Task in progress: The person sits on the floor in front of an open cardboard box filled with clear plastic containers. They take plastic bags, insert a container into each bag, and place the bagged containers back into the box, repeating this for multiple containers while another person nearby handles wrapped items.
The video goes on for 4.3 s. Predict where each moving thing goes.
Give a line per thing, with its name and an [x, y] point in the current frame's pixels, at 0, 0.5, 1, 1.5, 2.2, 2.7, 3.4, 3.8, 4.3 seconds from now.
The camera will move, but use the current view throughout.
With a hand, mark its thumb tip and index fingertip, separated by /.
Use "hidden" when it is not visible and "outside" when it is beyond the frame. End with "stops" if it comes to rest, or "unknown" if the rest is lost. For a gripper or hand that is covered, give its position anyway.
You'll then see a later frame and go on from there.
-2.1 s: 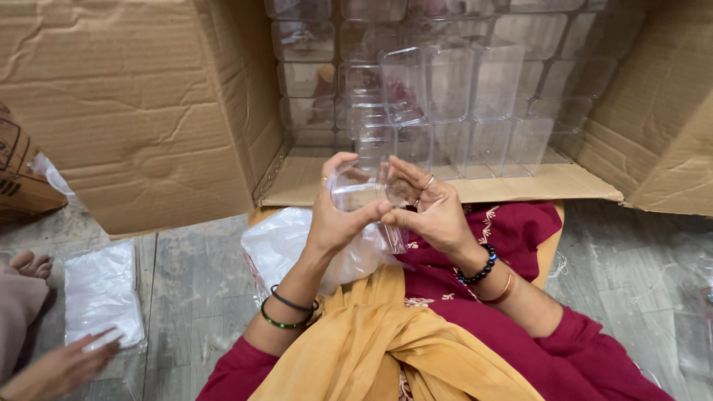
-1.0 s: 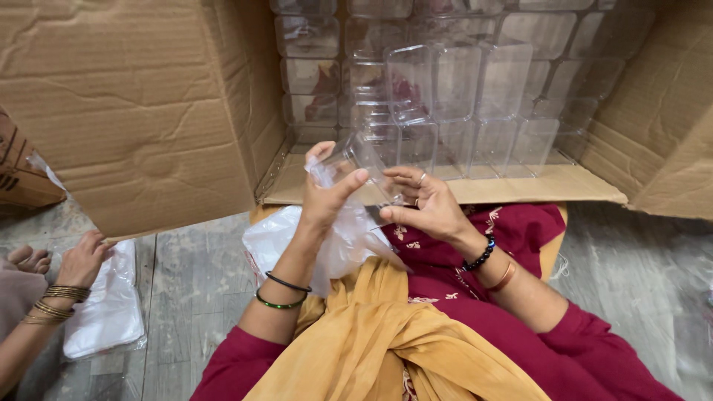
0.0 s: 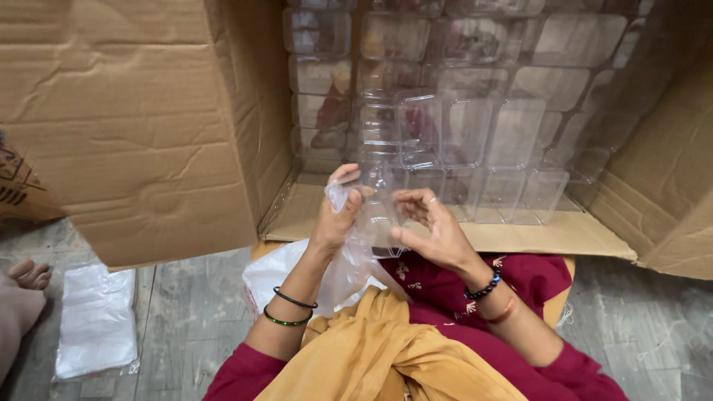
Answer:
thin translucent plastic bag: [350, 265] [358, 241] [366, 242] [361, 239] [342, 225] [306, 207] [326, 207] [326, 205] [335, 227]
clear plastic container: [377, 212] [380, 197] [382, 187] [380, 180] [361, 160] [364, 140] [354, 143] [350, 142] [367, 162]
left hand: [359, 196]/[354, 166] [363, 181]/[358, 149] [376, 184]/[364, 153] [393, 186]/[368, 146] [358, 152]/[336, 130] [342, 135]/[317, 121] [367, 159]/[336, 109] [360, 152]/[339, 113] [386, 196]/[360, 135]
right hand: [395, 232]/[401, 199] [390, 210]/[400, 170] [396, 215]/[404, 171] [398, 201]/[404, 161] [390, 202]/[391, 168] [376, 171]/[390, 114] [379, 170]/[379, 116] [376, 172]/[377, 120] [390, 205]/[403, 147]

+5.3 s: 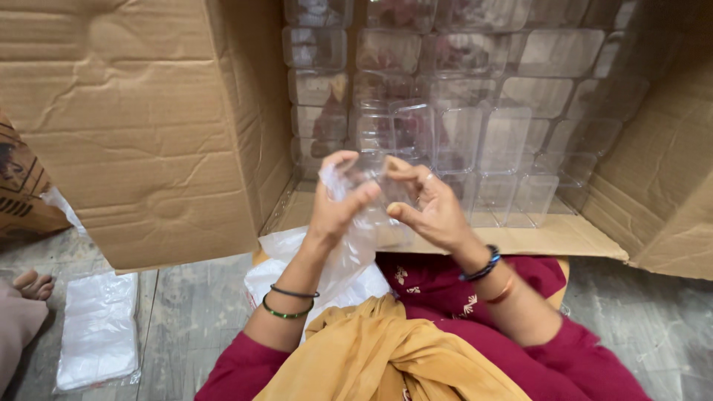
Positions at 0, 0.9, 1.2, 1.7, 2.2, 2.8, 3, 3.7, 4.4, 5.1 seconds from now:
thin translucent plastic bag: [348, 251] [345, 263] [345, 270] [296, 260] [364, 316] [328, 318] [326, 334] [335, 340] [355, 291] [355, 237]
clear plastic container: [373, 198] [359, 203] [362, 220] [390, 222] [387, 262] [324, 280] [319, 296] [322, 311] [395, 251] [407, 216]
left hand: [371, 190]/[351, 154] [349, 194]/[330, 170] [325, 184]/[357, 191] [389, 249]/[371, 198] [405, 286]/[366, 208] [337, 270]/[325, 246] [336, 292]/[324, 267] [346, 296]/[330, 272] [396, 249]/[386, 225] [390, 184]/[368, 169]
right hand: [388, 210]/[388, 173] [386, 242]/[385, 196] [371, 264]/[380, 200] [388, 242]/[406, 187] [413, 292]/[416, 237] [346, 289]/[338, 249] [347, 303]/[340, 270] [346, 315]/[342, 275] [408, 250]/[413, 214] [485, 52]/[519, 26]

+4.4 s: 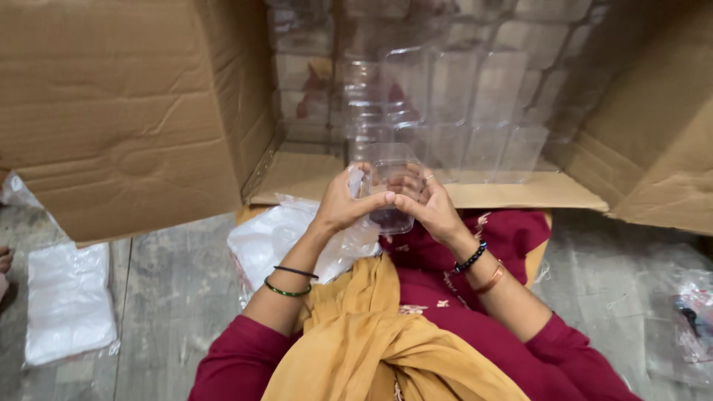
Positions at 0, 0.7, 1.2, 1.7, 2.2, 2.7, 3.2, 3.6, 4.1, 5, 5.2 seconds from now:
thin translucent plastic bag: [348, 243] [345, 190] [314, 194] [320, 220] [307, 219] [308, 222] [326, 223] [316, 148] [303, 187] [331, 227] [335, 230]
clear plastic container: [390, 195] [398, 159] stops
clear plastic container: hidden outside outside outside [441, 163] [433, 160] stops
clear plastic container: hidden hidden hidden hidden hidden outside [513, 111] [461, 172] stops
clear plastic container: hidden hidden hidden hidden hidden hidden hidden outside [526, 0] [503, 172] [504, 168]
left hand: [389, 199]/[377, 177] [381, 134]/[358, 121] [345, 140]/[333, 134] [350, 168]/[339, 162] [383, 193]/[365, 169] [378, 191]/[366, 174] [351, 169]/[352, 164] [391, 93]/[380, 76] [332, 128]/[326, 120] [362, 187]/[350, 168] [354, 182]/[346, 172]
right hand: [400, 201]/[405, 166] outside outside outside [434, 174]/[468, 149] [442, 26]/outside [500, 122]/[540, 108] [476, 158]/[504, 141] [524, 47]/outside [483, 188]/[533, 158] [525, 88]/[569, 47]

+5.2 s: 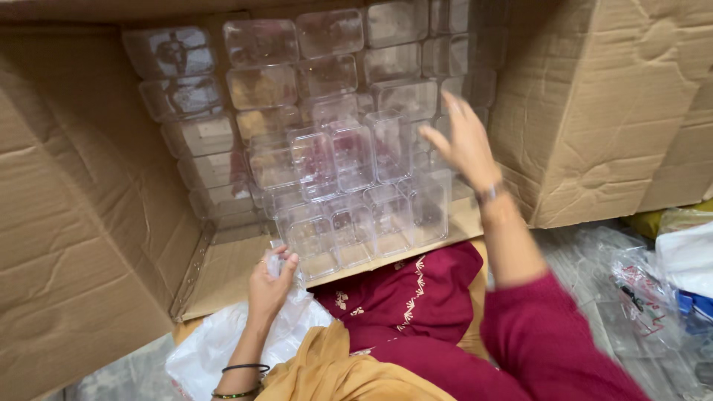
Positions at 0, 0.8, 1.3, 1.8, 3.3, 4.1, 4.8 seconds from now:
thin translucent plastic bag: [287, 312] [213, 214] [249, 140] [262, 105] [245, 245] [267, 200] [209, 299]
clear plastic container: hidden [437, 99] [425, 138] stops
clear plastic container: hidden hidden [339, 108] [340, 106] [259, 168] [275, 172] [275, 172]
clear plastic container: hidden hidden hidden hidden hidden [461, 56] [482, 49]
left hand: [295, 258]/[286, 248] [294, 137]/[266, 168] [315, 95]/[299, 79] [363, 119]/[334, 98] [273, 185]/[247, 177] [305, 142]/[288, 133] [223, 223]/[217, 223]
right hand: [423, 136]/[447, 95] [419, 102]/[464, 57] [427, 161]/[452, 135] [431, 158]/[451, 137] [422, 158]/[447, 141] [434, 59]/[501, 31] [485, 72]/[488, 39]

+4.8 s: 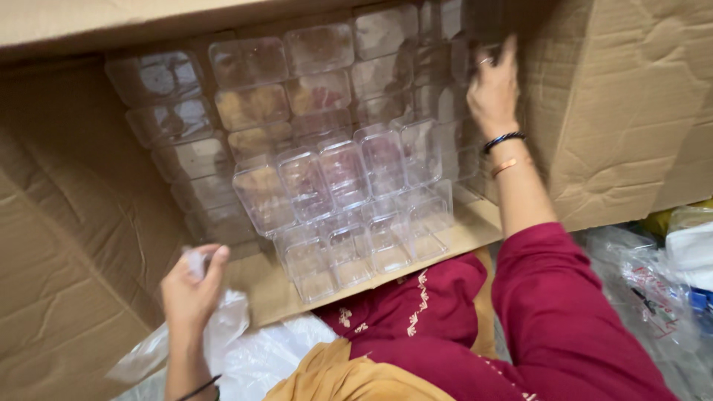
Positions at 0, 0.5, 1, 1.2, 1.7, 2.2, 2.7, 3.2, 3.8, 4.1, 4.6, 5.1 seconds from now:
thin translucent plastic bag: [212, 329] [267, 295] [269, 263] [270, 279] [275, 282] [278, 292] [271, 294] stops
clear plastic container: [477, 58] [352, 218] [275, 199] [264, 199] [273, 207] [275, 214] [277, 215] [274, 214] [272, 214] [266, 211] stops
clear plastic container: hidden hidden [462, 60] [437, 60] [325, 190] [322, 197] stops
clear plastic container: hidden hidden hidden hidden [463, 99] [470, 99] [389, 158] [365, 183] stops
clear plastic container: hidden hidden hidden hidden hidden hidden hidden [465, 136] [503, 119] [409, 167] stops
clear plastic container: hidden hidden hidden hidden hidden hidden hidden hidden hidden hidden [463, 163] [464, 146]
left hand: [222, 251]/[216, 250] [273, 218]/[276, 207] [276, 215]/[235, 191] [274, 218]/[258, 216] [278, 215]/[262, 200] [271, 224]/[262, 208] [251, 227]/[264, 231] [251, 230]/[264, 238] [250, 229]/[262, 230] [244, 226]/[260, 232] [244, 228]/[260, 236] [243, 229]/[260, 239]
right hand: [481, 80]/[482, 48] [346, 220]/[341, 201] [440, 99]/[440, 36] [442, 91]/[450, 43] [303, 186]/[341, 144] [462, 78]/[513, 92] [385, 172]/[407, 130] [450, 148]/[457, 106] [495, 134]/[542, 122] [428, 172]/[437, 160] [450, 178]/[446, 138] [455, 156]/[467, 136]

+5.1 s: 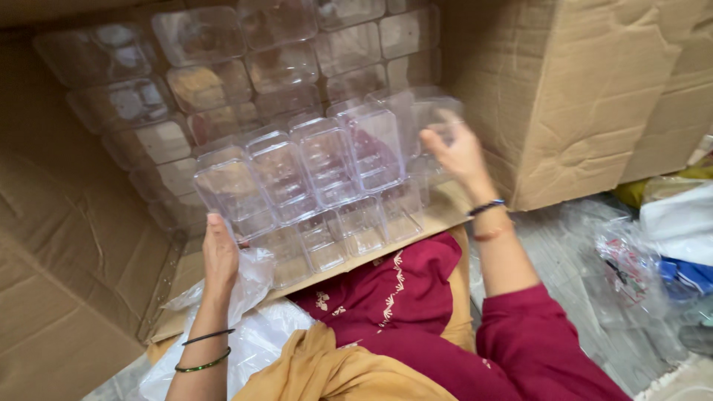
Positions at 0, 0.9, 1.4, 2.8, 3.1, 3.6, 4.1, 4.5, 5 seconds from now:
thin translucent plastic bag: [245, 281] [245, 279] [249, 291] [273, 330] [273, 321] [274, 322] [234, 261] [192, 302] [227, 333]
clear plastic container: [432, 125] [419, 141] stops
clear plastic container: hidden [448, 166] [435, 197] [428, 212] stops
left hand: [212, 217]/[233, 226] [206, 222]/[225, 213] [211, 231]/[240, 226] [258, 287]/[260, 283] [265, 272]/[258, 263] [273, 261]/[277, 260] [193, 215]/[207, 208] [183, 265]/[209, 264] [192, 320]/[211, 328]
right hand: [426, 135]/[440, 114] [443, 168]/[442, 137] [434, 213]/[437, 178] [293, 266]/[287, 258] [292, 256]/[285, 251] [298, 257]/[293, 255] [269, 185]/[275, 181] [242, 222]/[250, 234] [233, 318]/[232, 319]

